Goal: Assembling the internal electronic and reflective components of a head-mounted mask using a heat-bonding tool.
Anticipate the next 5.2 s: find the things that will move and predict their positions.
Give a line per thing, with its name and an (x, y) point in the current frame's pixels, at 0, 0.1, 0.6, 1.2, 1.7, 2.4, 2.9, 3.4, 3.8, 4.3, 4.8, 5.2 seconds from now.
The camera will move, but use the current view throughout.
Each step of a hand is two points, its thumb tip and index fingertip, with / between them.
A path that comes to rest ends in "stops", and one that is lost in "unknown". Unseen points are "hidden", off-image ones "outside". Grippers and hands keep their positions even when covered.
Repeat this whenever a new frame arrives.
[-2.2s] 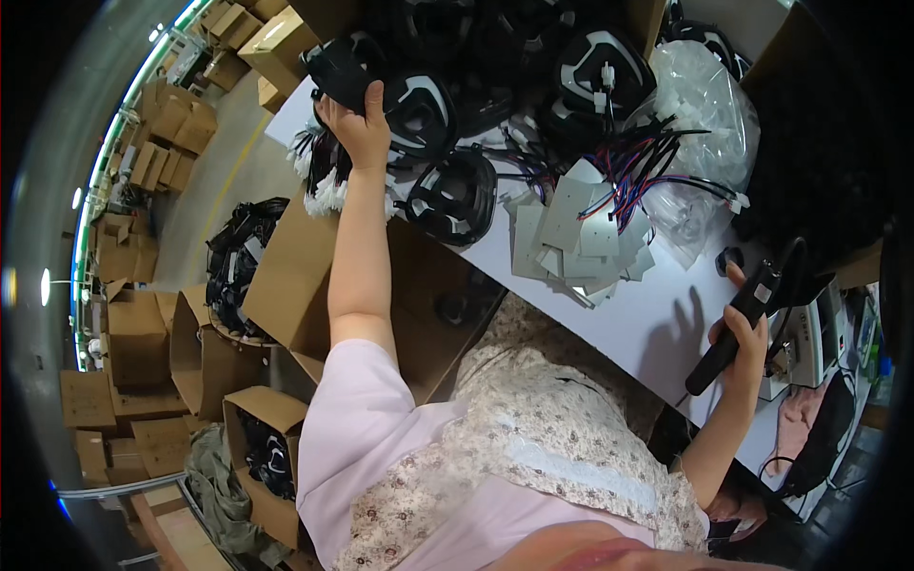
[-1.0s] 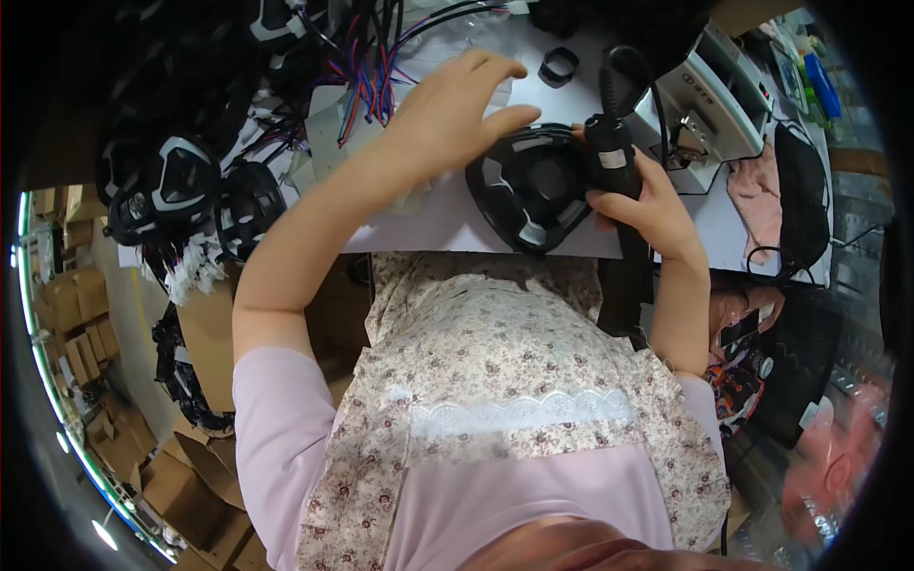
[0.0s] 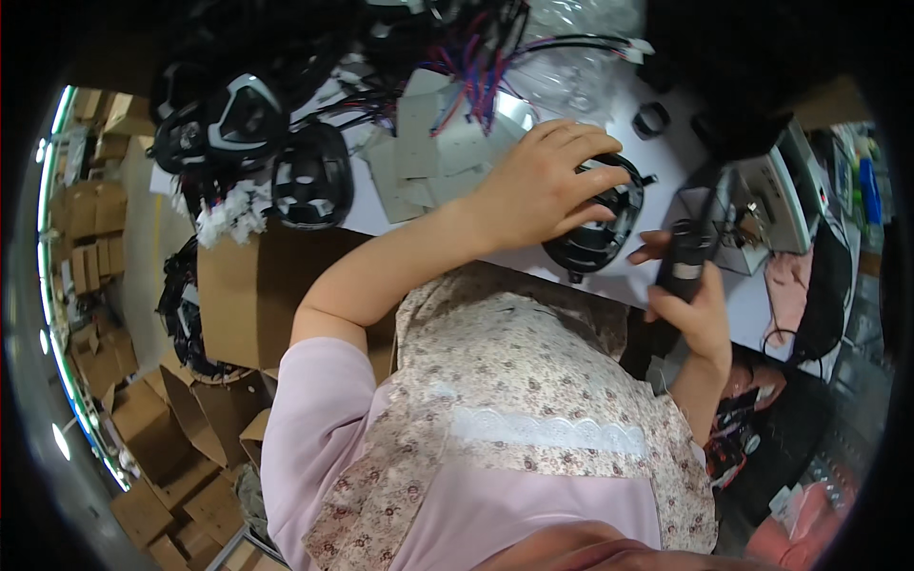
black electric screwdriver: (681, 271) (700, 261) (691, 220) (685, 196) (690, 250) (660, 264) (653, 261) (673, 259) (661, 277) (665, 255) (644, 248) (645, 247)
clear plastic lens: hidden hidden hidden (582, 95) (577, 150) (589, 206) stops
silver plate with wires: hidden hidden hidden hidden hidden hidden hidden (432, 112) (500, 127) (602, 174) (586, 172) (587, 173)
small black plastic ring: (651, 120) (651, 120) (651, 120) (651, 120) (651, 120) (651, 120) (651, 120) (651, 120) (651, 120) (651, 120) (639, 118) (640, 95)
left hand: (610, 215)/(626, 179) (575, 178)/(579, 146) (429, 116)/(416, 115) (573, 88)/(571, 71) (569, 146)/(562, 126) (584, 194)/(580, 179) (583, 207)/(593, 173) (429, 141)/(403, 97) (477, 111)/(454, 103) (611, 141)/(618, 103) (642, 109)/(651, 104) (628, 87)/(652, 89)
right hand: (650, 296)/(646, 240) (671, 275)/(670, 220) (667, 217)/(673, 186) (653, 198)/(663, 144) (661, 257)/(665, 194) (628, 272)/(636, 224) (626, 266)/(634, 210) (645, 276)/(636, 202) (631, 302)/(609, 217) (636, 269)/(625, 201) (619, 267)/(601, 198) (619, 265)/(604, 198)

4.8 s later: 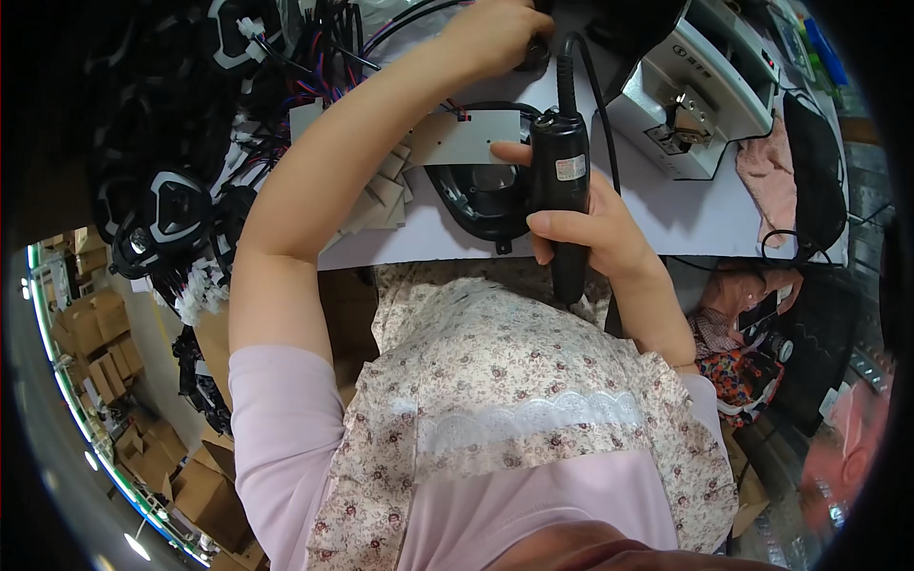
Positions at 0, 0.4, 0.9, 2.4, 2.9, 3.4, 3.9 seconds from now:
black electric screwdriver: (564, 193) (564, 191) (575, 168) (573, 156) (574, 154) (600, 181) (819, 253)
silver plate with wires: (468, 137) (468, 138) (486, 101) (488, 98) (488, 98) (484, 132) (481, 125)
small black plastic ring: (533, 54) (518, 31) (454, 65) (493, 170) stops
left hand: (533, 44)/(541, 34) (502, 28)/(530, 19) (453, 91)/(447, 53) (493, 195)/(476, 151) (498, 190)/(480, 147) (474, 174)/(473, 120) (463, 152)/(464, 108)
right hand: (535, 225)/(504, 155) (534, 223)/(504, 155) (550, 177)/(517, 120) (542, 159)/(519, 113) (544, 158)/(520, 111) (578, 200)/(533, 141) unknown

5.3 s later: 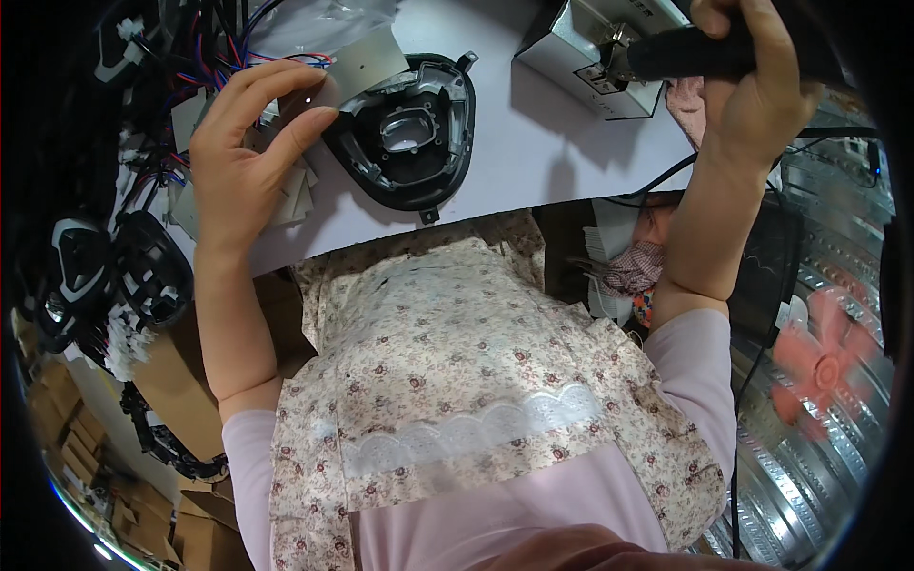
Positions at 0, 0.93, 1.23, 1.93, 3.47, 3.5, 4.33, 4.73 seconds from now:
black electric screwdriver: (721, 54) (740, 80) (721, 60) (714, 78) (496, 28) (496, 27) (440, 39) (432, 42)
silver plate with wires: (343, 77) (349, 76) (351, 77) (353, 62) (405, 107) (405, 107) (393, 82) (397, 98)
left hand: (327, 114)/(313, 78) (326, 114)/(318, 77) (327, 115)/(319, 78) (323, 105)/(321, 69) (393, 139)/(386, 100) (393, 138)/(386, 100) (378, 116)/(371, 77) (383, 127)/(376, 91)

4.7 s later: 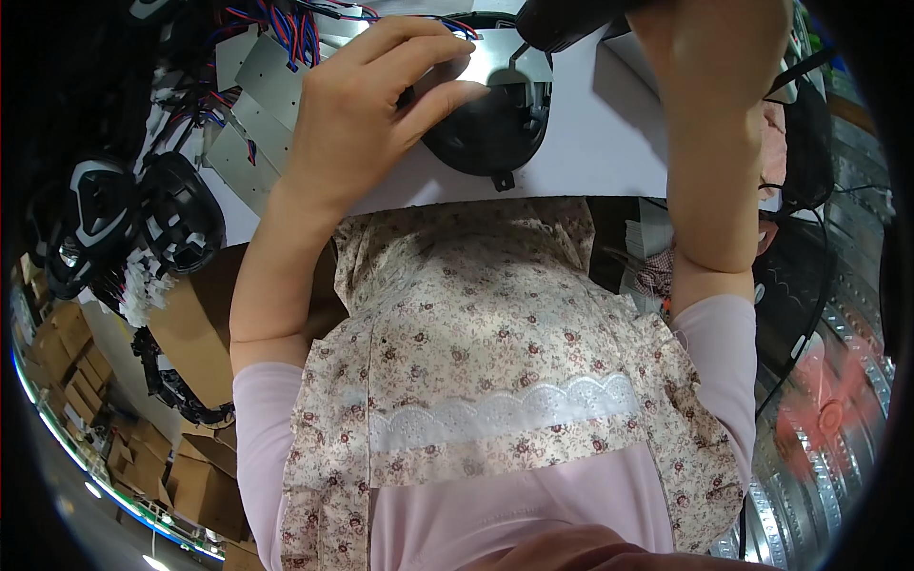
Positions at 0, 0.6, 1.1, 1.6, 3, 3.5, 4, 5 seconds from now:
black electric screwdriver: (571, 8) (559, 9) (845, 141) (831, 117) (448, 5) (453, 11) outside outside
left hand: (465, 87)/(464, 47) (461, 99)/(459, 61) (464, 96)/(470, 35) (442, 102)/(450, 43) (436, 95)/(438, 36) (437, 93)/(433, 37) (442, 109)/(446, 39) (456, 110)/(443, 41)

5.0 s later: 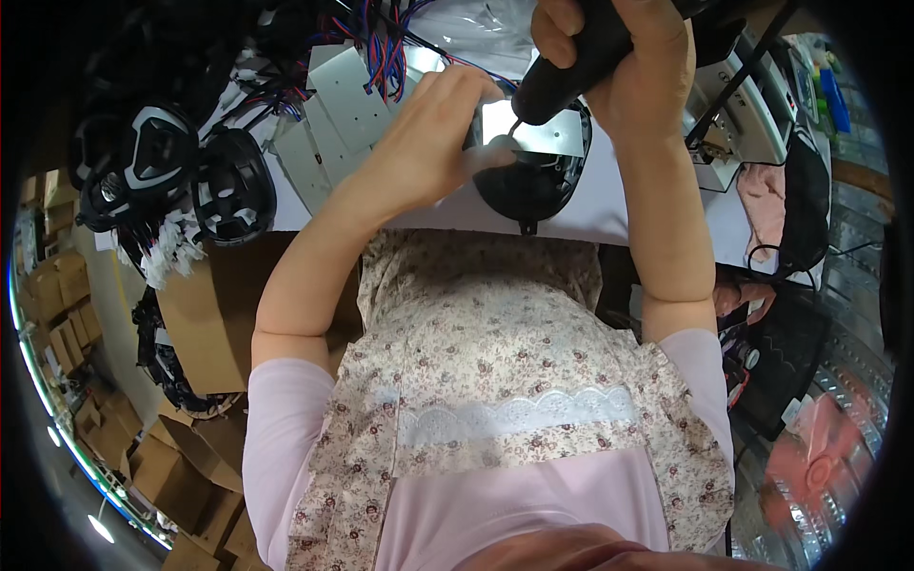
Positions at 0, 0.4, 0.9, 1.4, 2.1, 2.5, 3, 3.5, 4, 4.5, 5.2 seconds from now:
black electric screwdriver: (583, 57) (575, 55) (549, 78) (755, 125) (765, 185) (638, 132) (710, 172) (616, 82) (591, 38) (666, 80) (661, 192)
black plastic mask housing: (528, 157) (529, 157) (529, 159) (535, 160) (140, 289) (227, 318) hidden hidden hidden hidden hidden
black plastic mask housing: (233, 187) (233, 187) (233, 187) (233, 187) (233, 187) (233, 187) (233, 187) (233, 187) (204, 191) (361, 105) (553, 167)
small black plastic ring: hidden hidden hidden hidden hidden hidden hidden hidden hidden outside (605, 113)
left hand: (501, 155)/(501, 95) (494, 151)/(497, 103) (499, 156)/(502, 100) (526, 206)/(515, 171) (174, 317)/(168, 319) (249, 340)/(246, 340) (282, 244)/(269, 246) (199, 241)/(192, 241) (197, 225)/(167, 230) (260, 100)/(251, 45) (550, 163)/(551, 111)

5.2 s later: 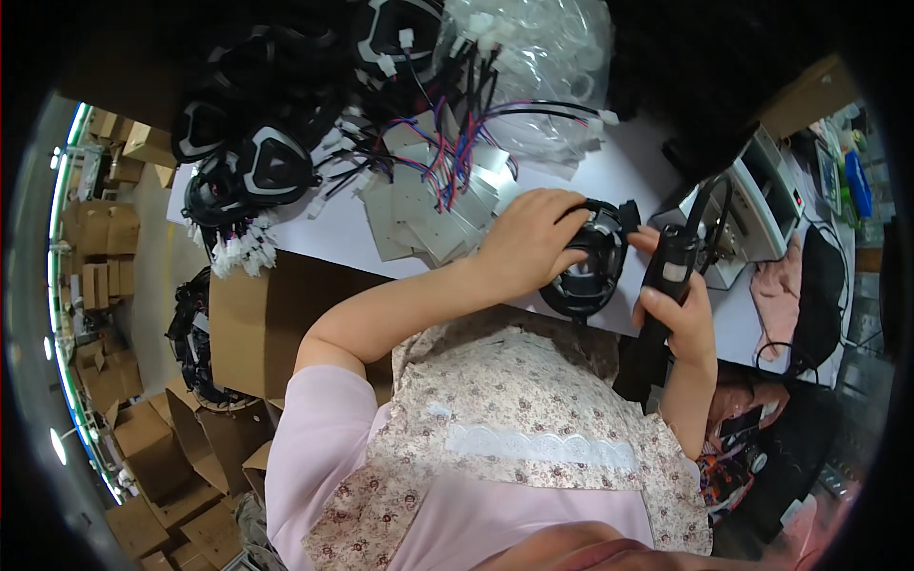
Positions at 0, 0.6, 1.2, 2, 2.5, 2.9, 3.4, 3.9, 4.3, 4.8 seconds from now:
black electric screwdriver: (665, 285) (660, 300) (632, 313) (653, 295) (652, 312) (666, 323) (670, 324) (657, 327) (653, 329) (633, 327)
small black plastic ring: (627, 217) (623, 224) (591, 240) (618, 231) (620, 230) (643, 240) (645, 242) (627, 247) (623, 250) (595, 257)
clear plastic lens: hidden hidden hidden hidden (541, 151) (577, 241) (583, 258) stops
left hand: (581, 256)/(587, 212) (414, 120)/(395, 123) (556, 228)/(561, 196) (511, 85)/(506, 70) (533, 176)/(540, 163) (573, 262)/(589, 224) (578, 281)/(599, 237) (573, 262)/(586, 221) (584, 273)/(595, 232) (572, 277)/(584, 233)
right hand: (644, 295)/(638, 242) (645, 302)/(635, 249) (603, 337)/(604, 283) (624, 322)/(627, 259) (625, 324)/(628, 261) (640, 333)/(645, 270) (643, 334)/(651, 270) (630, 343)/(637, 279) (625, 344)/(630, 284) (610, 345)/(614, 282)

